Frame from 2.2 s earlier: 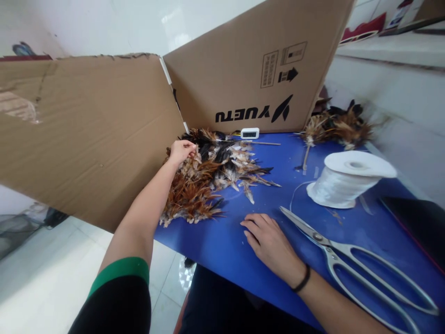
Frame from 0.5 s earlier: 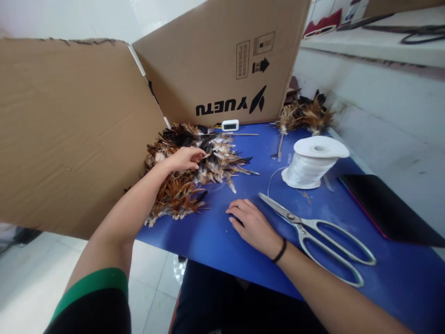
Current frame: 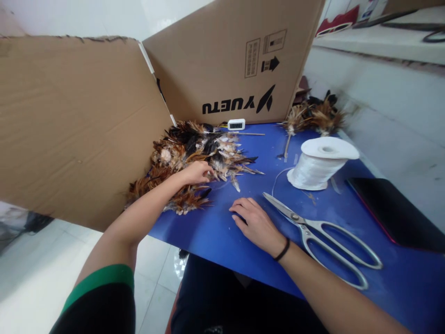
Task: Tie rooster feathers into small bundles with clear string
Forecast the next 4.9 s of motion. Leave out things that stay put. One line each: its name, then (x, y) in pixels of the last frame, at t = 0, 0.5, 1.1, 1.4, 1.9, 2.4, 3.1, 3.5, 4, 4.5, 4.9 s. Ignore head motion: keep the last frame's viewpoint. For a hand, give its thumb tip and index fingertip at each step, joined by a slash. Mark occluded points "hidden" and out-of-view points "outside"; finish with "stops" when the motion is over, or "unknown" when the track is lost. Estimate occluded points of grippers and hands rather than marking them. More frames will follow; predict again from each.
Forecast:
small bunch of brown rooster feathers: (213, 173) (207, 154) (226, 182) (229, 177) (221, 180) (211, 170) (198, 170) (202, 169) (171, 153) (181, 156) (192, 158)
left hand: (207, 180)/(213, 176) (207, 155)/(207, 157) (224, 177)/(222, 183) (213, 170)/(213, 171) (223, 179)/(224, 182) (205, 170)/(210, 173) (195, 178)/(196, 171) (197, 178)/(199, 172) (177, 160)/(178, 162) (186, 160)/(182, 161) (196, 163)/(197, 164)
right hand: (236, 214)/(229, 213) (236, 213)/(229, 211) (231, 186)/(230, 193) (230, 182)/(230, 186) (222, 184)/(222, 185) (213, 176)/(213, 177) (178, 154)/(183, 153) (185, 149)/(186, 149) (205, 151)/(203, 151) (221, 166)/(220, 168) (221, 162)/(223, 159)

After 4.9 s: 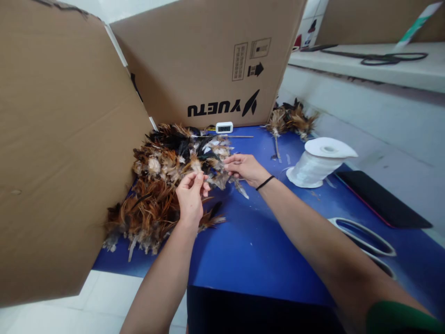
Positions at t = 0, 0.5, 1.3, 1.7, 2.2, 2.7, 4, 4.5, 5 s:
small bunch of brown rooster feathers: (197, 167) (201, 167) (202, 167) (211, 170) (213, 171) (219, 172) (188, 161) stops
left hand: (203, 173)/(202, 174) (209, 175)/(205, 175) (209, 175)/(205, 174) (217, 179)/(213, 179) (216, 179)/(211, 179) (216, 179)/(213, 178) (188, 169)/(190, 174) (189, 169)/(191, 175) (191, 170)/(192, 177)
right hand: (224, 168)/(225, 165) (235, 169)/(234, 163) (230, 169)/(232, 170) (226, 168)/(230, 169) (220, 175)/(224, 177) (218, 177)/(225, 177) (214, 181)/(209, 182) (220, 168)/(220, 168) (238, 169)/(233, 165)

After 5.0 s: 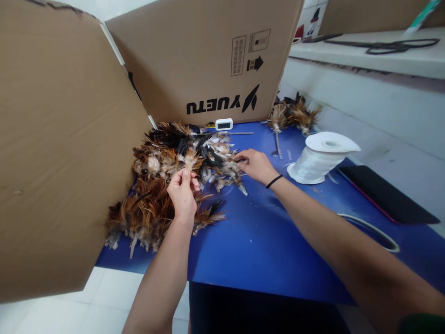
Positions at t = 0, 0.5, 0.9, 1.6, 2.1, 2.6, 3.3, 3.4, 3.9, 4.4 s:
small bunch of brown rooster feathers: (189, 161) (190, 161) (192, 161) (201, 165) (203, 166) (208, 167) (209, 170) (210, 170) (210, 170) (210, 166)
left hand: (189, 168)/(191, 175) (189, 168)/(191, 173) (193, 168)/(194, 173) (206, 174)/(205, 176) (207, 175)/(206, 177) (208, 173)/(207, 178) (207, 173)/(207, 177) (208, 173)/(208, 177) stops
right hand: (237, 166)/(233, 162) (214, 180)/(211, 183) (224, 155)/(227, 154) (213, 164)/(216, 156) (213, 164)/(217, 157) (216, 163)/(220, 157) (215, 163)/(219, 156) (214, 163)/(219, 157) (216, 163)/(218, 158) (210, 178)/(211, 178)

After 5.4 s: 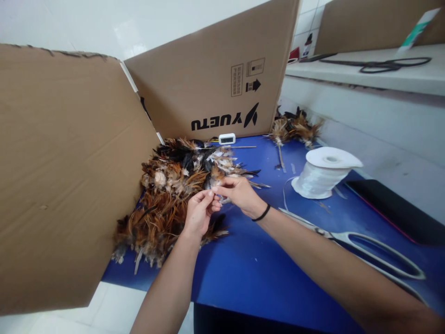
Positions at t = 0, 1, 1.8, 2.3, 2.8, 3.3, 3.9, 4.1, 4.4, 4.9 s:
small bunch of brown rooster feathers: (216, 178) (198, 174) (195, 175) (196, 175) (200, 177) (205, 178) (205, 178) (184, 172) (164, 173) (149, 176)
left hand: (216, 192)/(216, 194) (201, 186)/(201, 189) (197, 185)/(198, 189) (199, 186)/(200, 189) (205, 188)/(205, 189) (208, 189)/(208, 192) (206, 188)/(207, 192) (189, 184)/(189, 186) (170, 183)/(171, 186) (157, 184)/(160, 189)
right hand: (212, 189)/(216, 192) (229, 168)/(227, 168) (221, 153)/(224, 155) (225, 157)/(230, 155) (215, 176)/(220, 175) (208, 183)/(210, 180) (209, 182)/(211, 180) (215, 180)/(214, 180) (206, 176)/(200, 174) (188, 174)/(190, 176)

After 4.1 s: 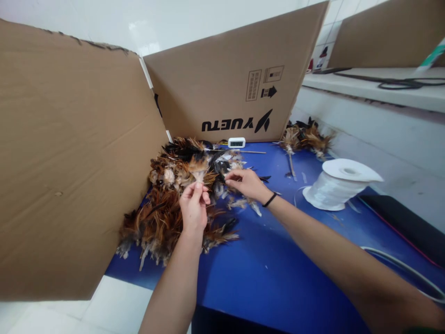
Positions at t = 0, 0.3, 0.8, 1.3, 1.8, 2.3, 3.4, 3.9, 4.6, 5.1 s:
small bunch of brown rooster feathers: (199, 171) (179, 170) (164, 172) (178, 171) (200, 173) (205, 174) (207, 174) (202, 174) stops
left hand: (204, 183)/(202, 185) (185, 181)/(184, 184) (172, 181)/(173, 185) (183, 180)/(184, 184) (203, 182)/(203, 184) stops
right hand: (227, 182)/(225, 182) (216, 177)/(210, 175) (197, 173)/(199, 176) (206, 170)/(212, 170) (208, 178)/(213, 180) (210, 180)/(214, 183) (213, 180)/(214, 180) (246, 162)/(244, 162) (241, 158)/(240, 160) (263, 152)/(261, 152)

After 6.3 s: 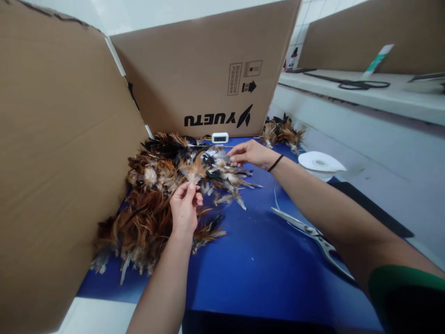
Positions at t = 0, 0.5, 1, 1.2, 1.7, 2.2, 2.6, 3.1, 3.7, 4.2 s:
small bunch of brown rooster feathers: (193, 173) (204, 176) (184, 173) (181, 174) (181, 174) (186, 175) (190, 175) (197, 177) stops
left hand: (197, 183)/(194, 185) (204, 186)/(201, 186) (185, 185)/(185, 184) (184, 184)/(183, 183) (183, 184)/(183, 183) (187, 186)/(186, 183) (192, 183)/(191, 184) (197, 184)/(197, 184) stops
right hand: (229, 161)/(228, 157) (220, 186)/(215, 185) (231, 174)/(225, 176) (234, 172)/(229, 173) (214, 186)/(213, 189) (205, 187)/(202, 183) (204, 180)/(205, 183) (207, 179)/(213, 186) (208, 178)/(215, 186) (207, 179)/(209, 183)

